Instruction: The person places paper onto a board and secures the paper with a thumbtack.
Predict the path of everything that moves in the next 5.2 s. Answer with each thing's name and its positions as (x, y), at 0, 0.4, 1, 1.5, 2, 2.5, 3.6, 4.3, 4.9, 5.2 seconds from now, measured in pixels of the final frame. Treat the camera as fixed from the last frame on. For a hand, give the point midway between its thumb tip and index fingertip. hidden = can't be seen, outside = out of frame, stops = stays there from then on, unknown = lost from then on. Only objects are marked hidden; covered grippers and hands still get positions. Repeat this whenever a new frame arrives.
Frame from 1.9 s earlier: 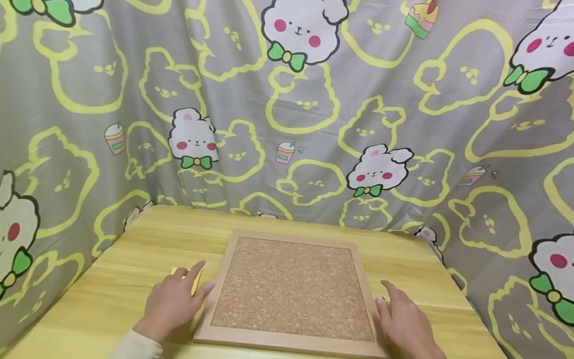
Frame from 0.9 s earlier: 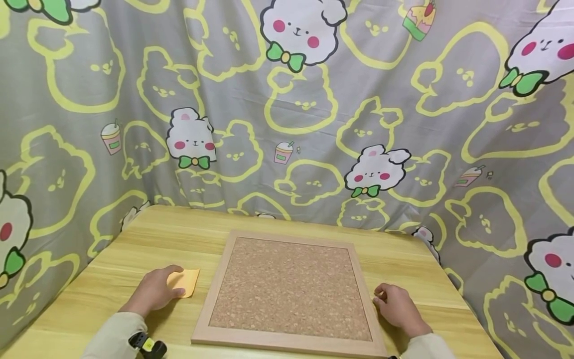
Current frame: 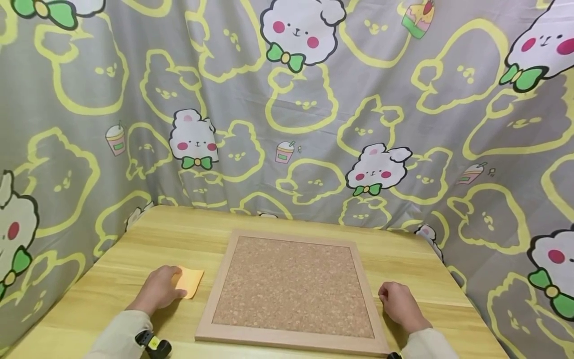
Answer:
orange square paper note: (188, 282) (190, 281) (193, 277) (195, 275) (196, 272) (200, 267) (218, 260) (229, 259) (236, 261) (241, 261)
small pink thumbtack: hidden hidden hidden hidden hidden hidden hidden (370, 284) (365, 278) (360, 275)
left hand: (181, 284) (181, 282) (187, 273) (188, 270) (187, 267) (186, 266) (205, 261) (216, 261) (224, 263) (230, 263)
right hand: (383, 300) (386, 301) (388, 303) (390, 298) (391, 300) (394, 300) (382, 289) (373, 287) (365, 283) (361, 281)

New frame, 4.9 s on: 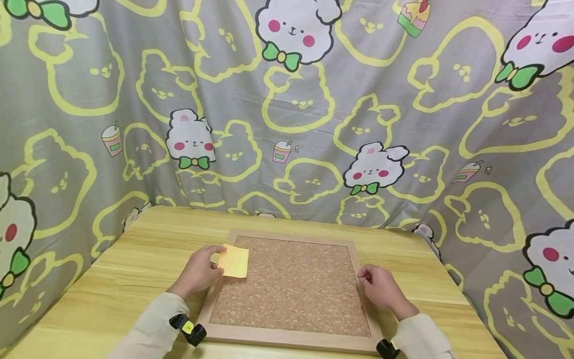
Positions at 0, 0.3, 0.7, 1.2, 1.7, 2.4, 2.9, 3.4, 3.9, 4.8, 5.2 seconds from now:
orange square paper note: (233, 261) (238, 261) (247, 261) (257, 264) (267, 266) (279, 269) (288, 269) (293, 271) (295, 272) stops
small pink thumbtack: (361, 277) (357, 274) (353, 272) (350, 272) (343, 271) (335, 269) (326, 266) (317, 263) (314, 263) (302, 260) (301, 260)
left hand: (222, 263) (227, 263) (236, 263) (248, 266) (259, 268) (271, 272) (281, 271) (287, 273) (288, 275) stops
right hand: (362, 282) (358, 280) (354, 277) (350, 278) (342, 276) (333, 274) (325, 271) (316, 269) (311, 270) (301, 266) (300, 267)

